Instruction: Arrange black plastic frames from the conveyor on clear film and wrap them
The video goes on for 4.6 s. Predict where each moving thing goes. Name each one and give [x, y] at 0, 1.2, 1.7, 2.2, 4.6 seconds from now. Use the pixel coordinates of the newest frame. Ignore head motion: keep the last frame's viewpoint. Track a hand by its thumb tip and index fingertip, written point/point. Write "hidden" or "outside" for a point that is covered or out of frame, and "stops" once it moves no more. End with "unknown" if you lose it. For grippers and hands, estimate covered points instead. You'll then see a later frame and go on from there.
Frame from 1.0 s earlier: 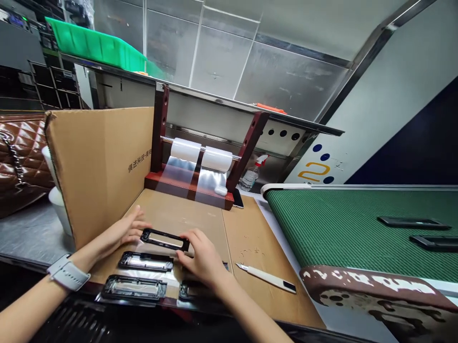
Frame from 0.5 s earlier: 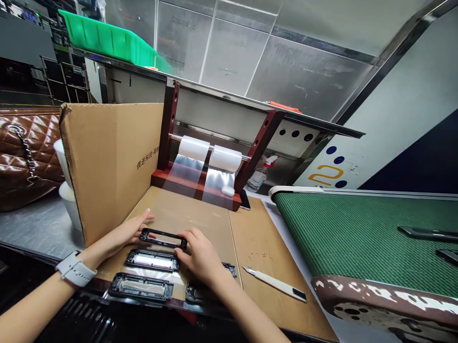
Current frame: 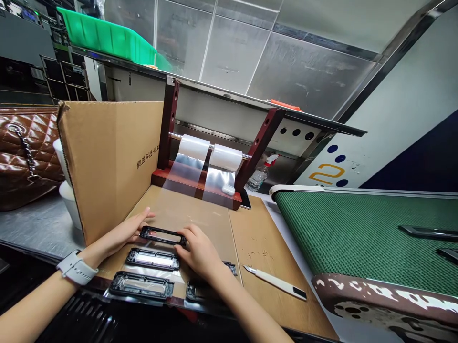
black plastic frame: [449, 255] [449, 255] outside [272, 269] [248, 284]
right hand: [177, 246]/[174, 233] [275, 252]/[271, 240] [434, 242]/[438, 232] [253, 265]/[246, 230] [272, 301]/[272, 278]

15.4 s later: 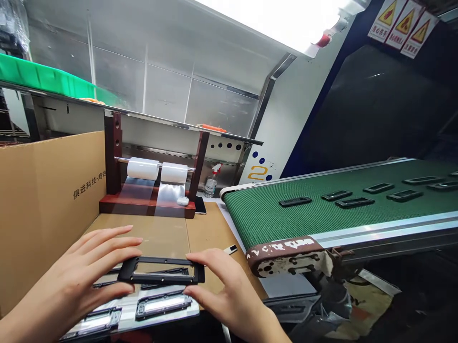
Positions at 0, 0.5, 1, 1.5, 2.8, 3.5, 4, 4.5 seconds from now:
black plastic frame: [161, 272] [190, 201] [241, 60] [161, 255] [169, 259] [173, 257] stops
black plastic frame: [296, 201] [296, 201] [296, 201] [296, 201] [296, 201] [296, 201] [297, 202] [226, 209]
left hand: [132, 286]/[141, 252] [125, 257]/[127, 224] unknown
right hand: [184, 289]/[186, 257] [219, 214]/[213, 201] [286, 98]/[297, 60] [192, 262]/[186, 244] [182, 268]/[179, 254] [179, 266]/[184, 253] [266, 201]/[267, 194] [230, 214]/[223, 201]

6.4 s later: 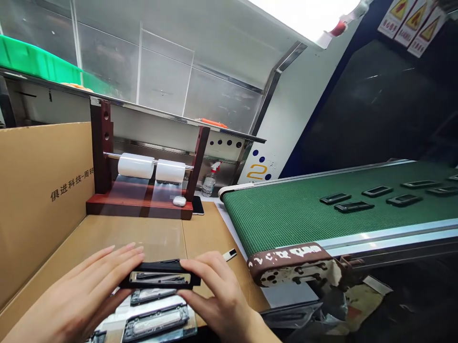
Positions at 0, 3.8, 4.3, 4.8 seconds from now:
black plastic frame: [160, 276] hidden [141, 322] [109, 254]
white utility knife: [226, 256] [216, 274] [233, 282] [233, 282]
right hand: [183, 286]/[183, 264] [214, 275]/[212, 274] [164, 313]/[157, 292] [137, 258]/[132, 246]

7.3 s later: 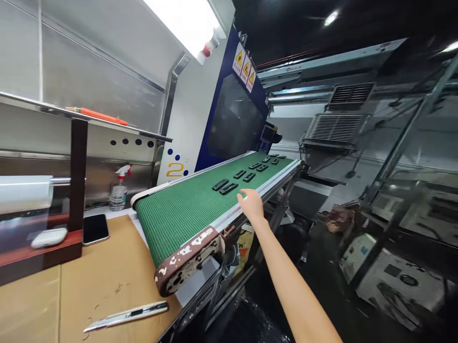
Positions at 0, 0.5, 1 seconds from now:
black plastic frame: [228, 189] [217, 189] outside
right hand: [235, 191]/[237, 187] [206, 189]/[207, 184] outside

